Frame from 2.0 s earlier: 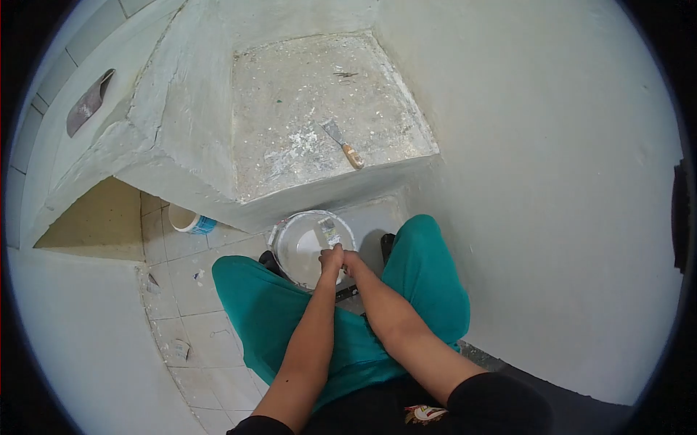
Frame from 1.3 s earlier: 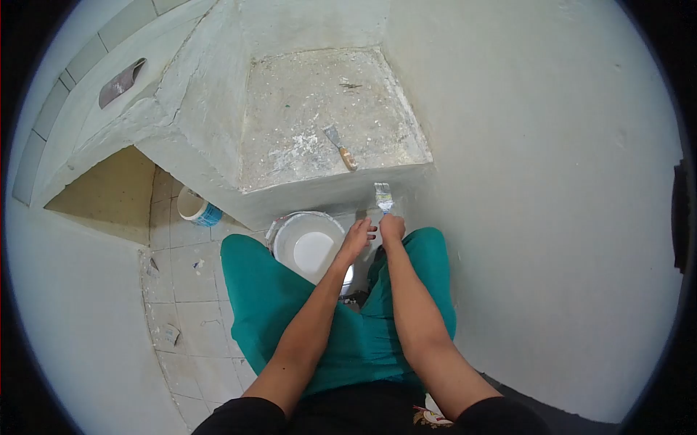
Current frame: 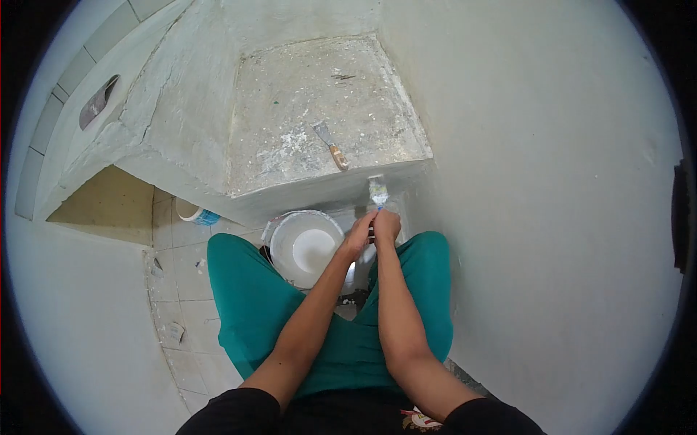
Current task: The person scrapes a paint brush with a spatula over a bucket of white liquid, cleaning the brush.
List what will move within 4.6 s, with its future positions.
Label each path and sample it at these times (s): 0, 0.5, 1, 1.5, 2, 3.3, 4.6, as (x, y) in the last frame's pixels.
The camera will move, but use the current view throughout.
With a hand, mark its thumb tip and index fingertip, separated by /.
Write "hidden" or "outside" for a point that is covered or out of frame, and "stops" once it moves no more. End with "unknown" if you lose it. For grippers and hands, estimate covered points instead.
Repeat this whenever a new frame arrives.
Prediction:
paint brush with blue handle: (379, 196) (370, 195) (401, 192) (405, 194) (387, 193) (367, 194) (412, 188)
left hand: (373, 209)/(383, 218) (359, 208)/(377, 217) (362, 210)/(379, 222) (358, 210)/(378, 222) (355, 214)/(374, 223) (357, 211)/(377, 219) (364, 210)/(382, 219)
right hand: (387, 212)/(380, 219) (371, 217)/(374, 219) (391, 212)/(395, 211) (394, 216)/(398, 213) (387, 216)/(392, 212) (383, 218)/(386, 214) (396, 211)/(404, 207)

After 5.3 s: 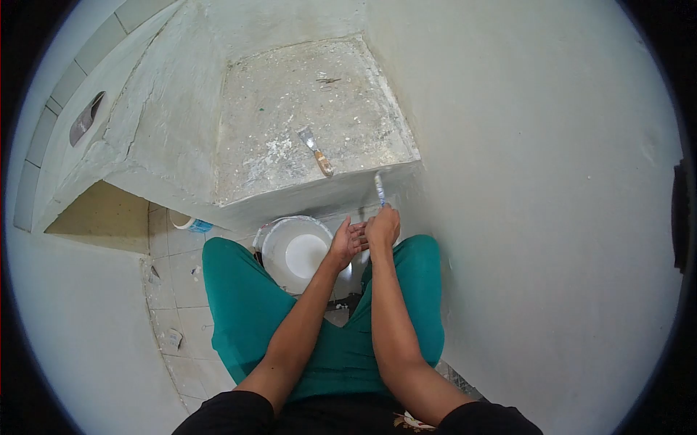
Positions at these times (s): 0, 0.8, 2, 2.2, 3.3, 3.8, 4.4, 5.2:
paint brush with blue handle: (380, 192) (382, 192) (343, 204) (338, 205) (295, 221) (280, 218) (286, 225) (275, 218)
left hand: (348, 216)/(368, 224) (350, 218)/(368, 225) (332, 220)/(350, 225) (332, 221)/(349, 225) (284, 241)/(298, 241) (278, 237)/(289, 235) (283, 245)/(294, 243) (274, 245)/(297, 238)
right hand: (379, 216)/(388, 213) (377, 214)/(383, 213) (347, 227)/(342, 231) (343, 229)/(338, 232) (298, 235)/(298, 241) (287, 236)/(288, 238) (285, 248)/(292, 248) (275, 246)/(281, 239)

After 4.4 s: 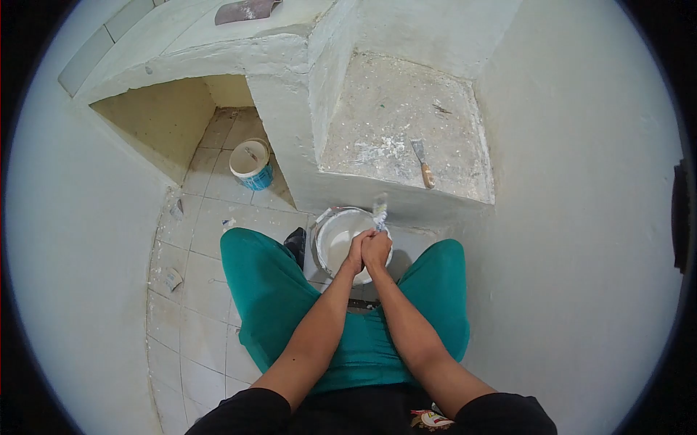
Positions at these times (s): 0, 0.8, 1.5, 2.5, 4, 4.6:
paint brush with blue handle: (380, 213) (374, 203) (355, 203) (368, 236) (360, 239) (362, 250)
left hand: (369, 230)/(379, 233) (354, 227)/(374, 230) (355, 229)/(372, 231) (377, 249)/(366, 256) unknown
right hand: (372, 234)/(376, 236) (363, 228)/(370, 224) (357, 232)/(362, 229) (366, 239)/(365, 246) (361, 245)/(364, 249) (362, 263)/(367, 261)

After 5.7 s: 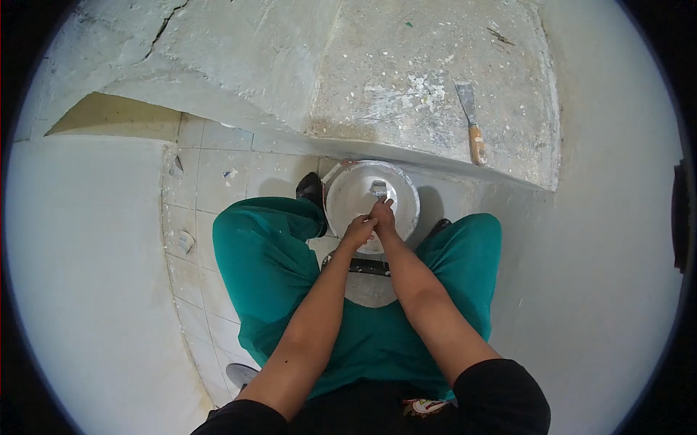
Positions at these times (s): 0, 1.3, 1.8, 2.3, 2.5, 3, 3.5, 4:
paint brush with blue handle: (379, 192) (382, 212) (373, 237) stops
metal spatula with wooden handle: (473, 125) (473, 125) (471, 125) (482, 186) (480, 193) (503, 198) (509, 208) (509, 222)
left hand: (376, 219)/(372, 219) (364, 217)/(364, 220) (399, 188)/(402, 187) (366, 189)/(365, 191) (419, 216)/(419, 216) (431, 223)/(429, 223) (444, 224)/(442, 224) (445, 225)/(442, 224)
right hand: (372, 215)/(386, 199) (371, 227)/(376, 223) (478, 145)/(493, 139) (476, 210)/(471, 210) (479, 214)/(474, 215) (501, 218)/(496, 217) (514, 226)/(507, 228) (510, 240)/(504, 243)

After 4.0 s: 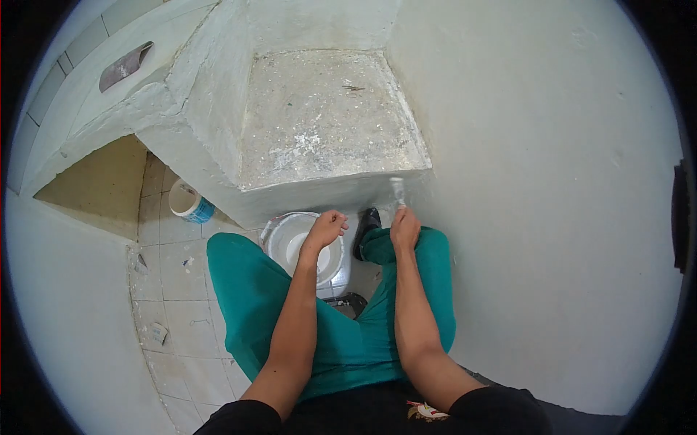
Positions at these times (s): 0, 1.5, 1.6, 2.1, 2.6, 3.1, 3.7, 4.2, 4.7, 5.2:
metal spatula with wooden handle: (401, 202) (398, 188) (398, 189) (404, 187) (395, 187) (397, 191) (414, 182) (398, 192) (408, 203) (401, 193)
left hand: (344, 215)/(346, 220) (340, 225)/(339, 228) (338, 225)/(338, 229) (339, 227)/(339, 230) (341, 228)/(341, 232) (337, 230)/(336, 236) (338, 232)/(337, 235) (337, 234)/(336, 237) stops
right hand: (401, 208)/(401, 215) (393, 199)/(399, 196) (392, 203)/(399, 199) (403, 204)/(412, 186) (392, 210)/(401, 187) (395, 216)/(401, 193) (415, 190)/(415, 188) (405, 192)/(393, 200) (411, 209)/(409, 213) (400, 205)/(404, 202)

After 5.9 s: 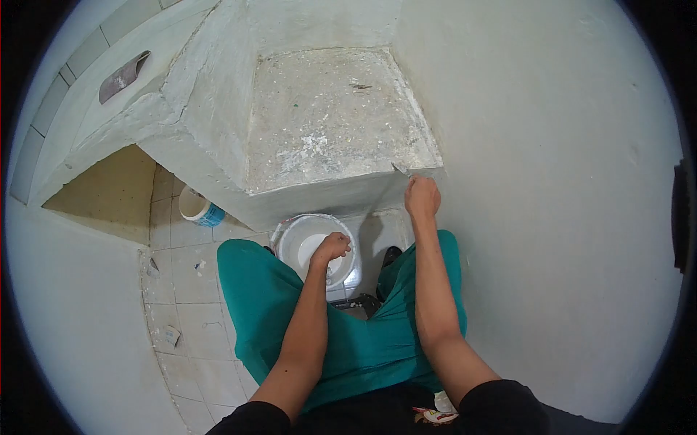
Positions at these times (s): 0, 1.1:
metal spatula with wooden handle: (408, 175) (436, 180)
right hand: (415, 183)/(416, 185) (437, 186)/(436, 187)

